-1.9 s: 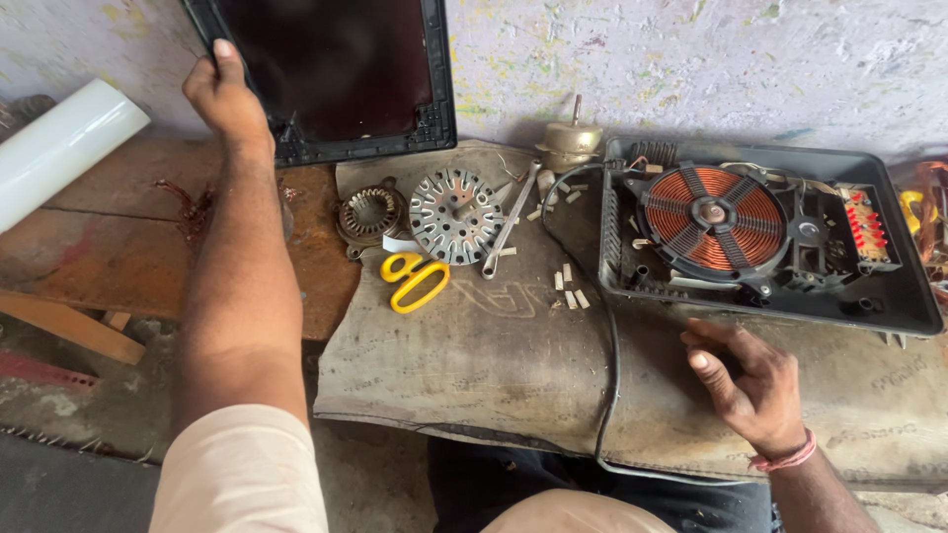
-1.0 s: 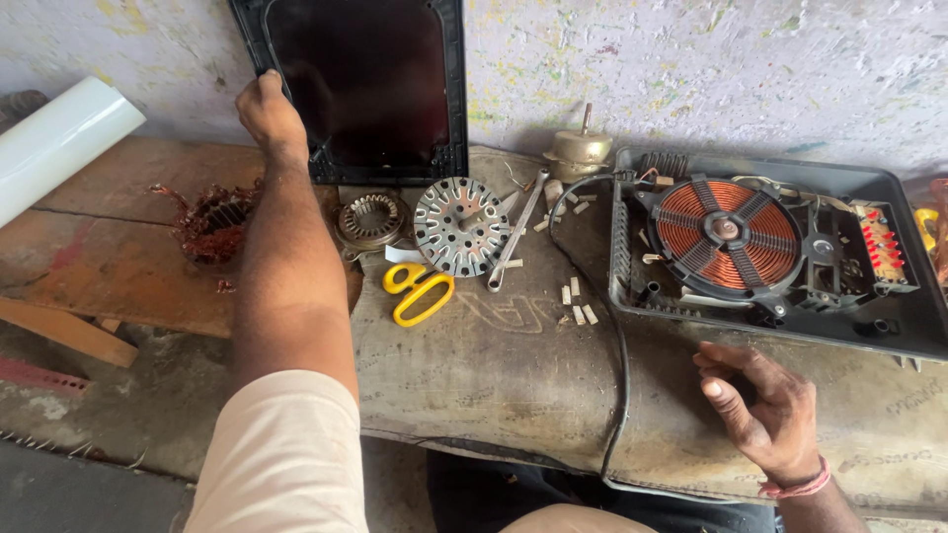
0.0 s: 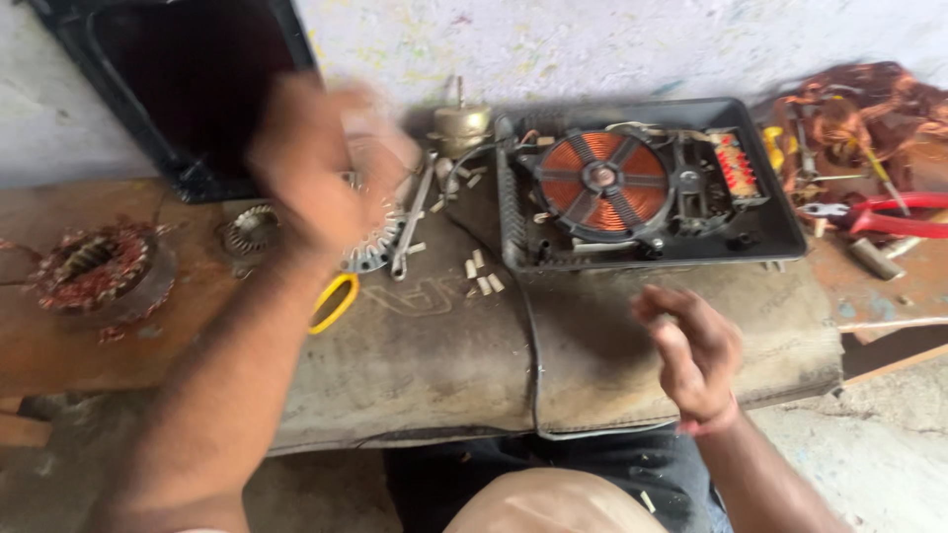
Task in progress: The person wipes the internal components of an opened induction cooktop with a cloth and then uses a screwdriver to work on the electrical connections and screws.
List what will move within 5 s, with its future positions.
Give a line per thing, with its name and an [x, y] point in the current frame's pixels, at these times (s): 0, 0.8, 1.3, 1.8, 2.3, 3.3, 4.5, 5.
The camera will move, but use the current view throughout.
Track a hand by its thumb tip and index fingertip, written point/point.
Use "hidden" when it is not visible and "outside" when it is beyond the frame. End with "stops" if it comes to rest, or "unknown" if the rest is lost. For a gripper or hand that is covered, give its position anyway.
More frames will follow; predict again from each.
blue-grey cloth: hidden [786, 527] [870, 481] [715, 425] [777, 372] [773, 379] [765, 374] [763, 375]
left hand: [393, 146]/[386, 125] [551, 285]/[556, 265] [632, 355]/[642, 355] [721, 363]/[710, 367] [739, 308]/[718, 305] [540, 225]/[519, 180] [533, 228]/[520, 190] [532, 226]/[521, 190]
right hand: [662, 325]/[654, 298] [725, 493]/[727, 495] outside/[946, 512] [810, 412]/[803, 334] [911, 372]/[873, 360] [743, 259]/[694, 242] [744, 267]/[684, 245] [738, 262]/[683, 242]

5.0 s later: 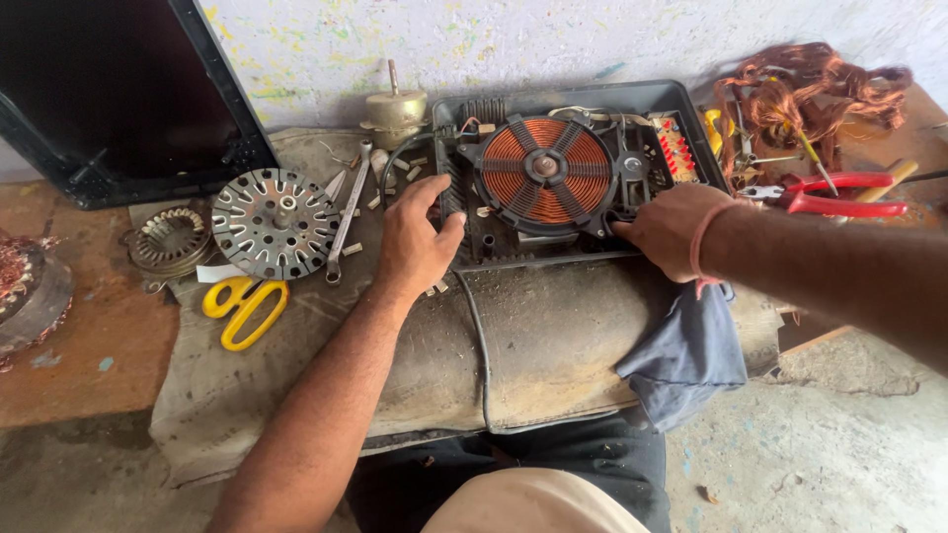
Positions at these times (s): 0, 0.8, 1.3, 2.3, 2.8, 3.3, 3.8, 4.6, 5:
right hand: [660, 241]/[610, 224] [656, 240]/[606, 220] [704, 260]/[652, 237] [668, 262]/[625, 220] [651, 278]/[612, 225] [704, 270]/[712, 254] [666, 266]/[610, 229] [678, 279]/[616, 226] [686, 263]/[662, 251]

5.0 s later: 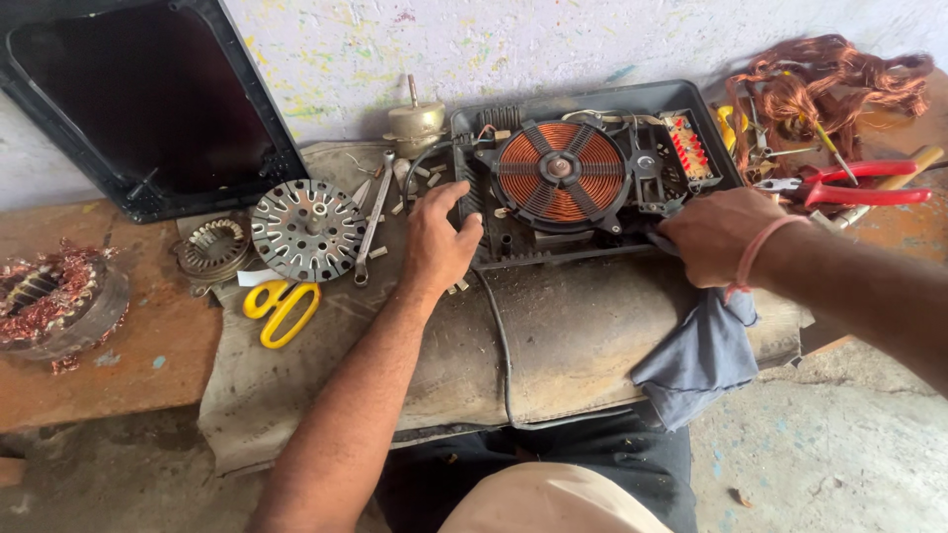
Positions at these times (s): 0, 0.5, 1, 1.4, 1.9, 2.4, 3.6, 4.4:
blue-grey cloth: [701, 352] [657, 355] [592, 327] [551, 328] [506, 334] [432, 314] [451, 356] [454, 358]
left hand: [474, 218]/[462, 184] [623, 423]/[620, 349] [584, 344]/[563, 293] [525, 288]/[533, 277] [442, 270]/[461, 252] [374, 201]/[370, 198] [469, 292]/[496, 239] [466, 288]/[496, 238]
right hand: [704, 257]/[679, 248] [652, 371]/[617, 318] [615, 263]/[557, 249] [568, 281]/[547, 275] [519, 315]/[510, 320] [582, 264]/[579, 251] stops

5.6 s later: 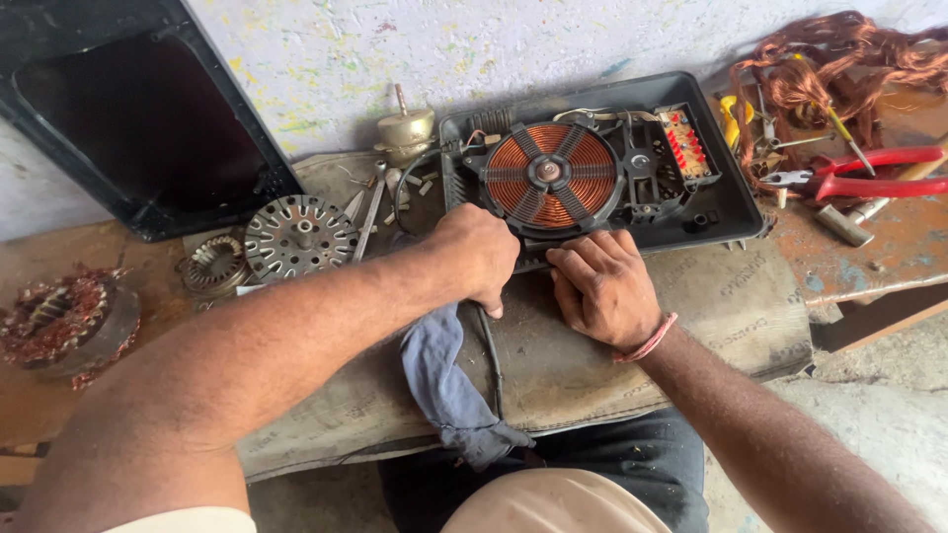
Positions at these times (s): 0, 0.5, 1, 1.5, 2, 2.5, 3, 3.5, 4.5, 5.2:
blue-grey cloth: [441, 370] [440, 372] [445, 372] [441, 381] [441, 370] [450, 327] [448, 354] [451, 359] [449, 345] [444, 340]
left hand: [489, 318]/[477, 270] [469, 285]/[481, 258] [473, 288]/[491, 265] [480, 296]/[507, 244] [491, 284]/[490, 263] [395, 168]/[391, 151] [506, 305]/[509, 252] [500, 270]/[503, 262] [444, 215]/[438, 216] [417, 227]/[471, 202]

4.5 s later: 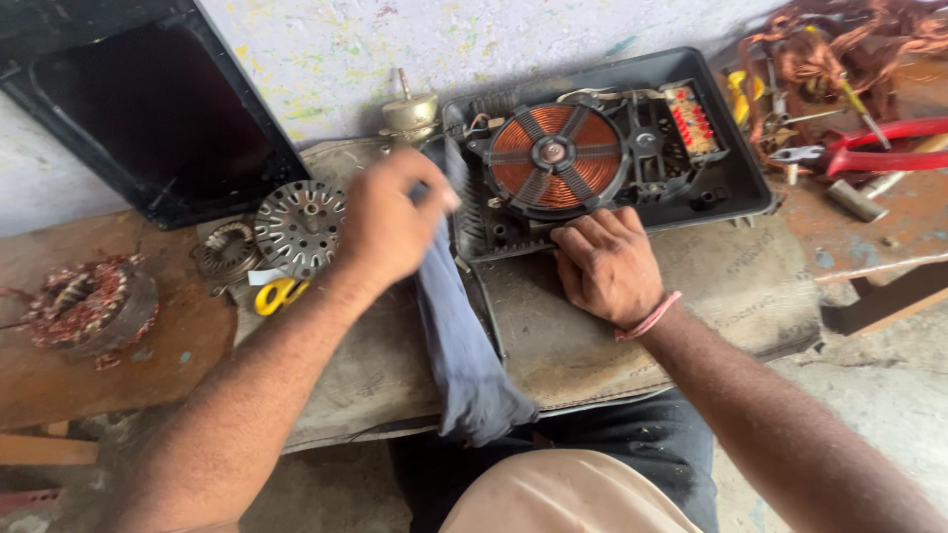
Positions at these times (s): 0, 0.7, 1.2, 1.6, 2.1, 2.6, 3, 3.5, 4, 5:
blue-grey cloth: [456, 323] [452, 321] [454, 323] [453, 322] [458, 340] [458, 343] [455, 339] [455, 341] [456, 326] [452, 323]
left hand: [451, 195]/[444, 196] [425, 210]/[479, 184] [448, 225]/[465, 230] [427, 217]/[472, 200] [430, 261]/[473, 253] [465, 257]/[474, 254] [442, 250]/[467, 254] [452, 252]/[451, 252] [458, 203]/[469, 175] [446, 196]/[447, 195]

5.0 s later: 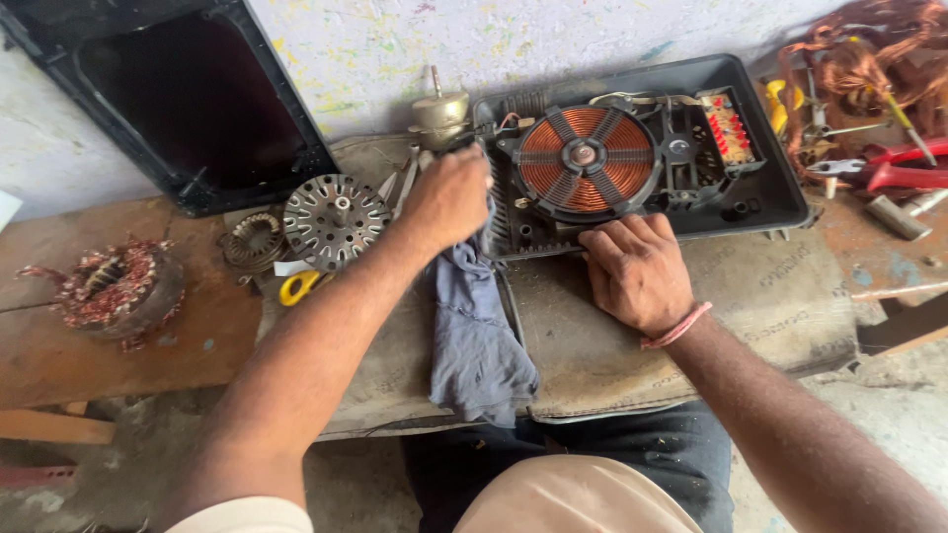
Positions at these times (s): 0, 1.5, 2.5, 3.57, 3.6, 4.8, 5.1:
blue-grey cloth: [474, 318] [546, 340] [707, 354] [699, 355] [699, 355] [722, 342] [738, 335]
left hand: [475, 191]/[477, 190] [492, 233]/[492, 218] [484, 213]/[460, 179] [483, 219]/[483, 191] stops
right hand: [591, 254]/[585, 241] [609, 430]/[567, 392] [713, 262]/[712, 231] [670, 273]/[685, 256] [665, 272]/[676, 254] [727, 263]/[750, 240] [803, 233]/[777, 224]

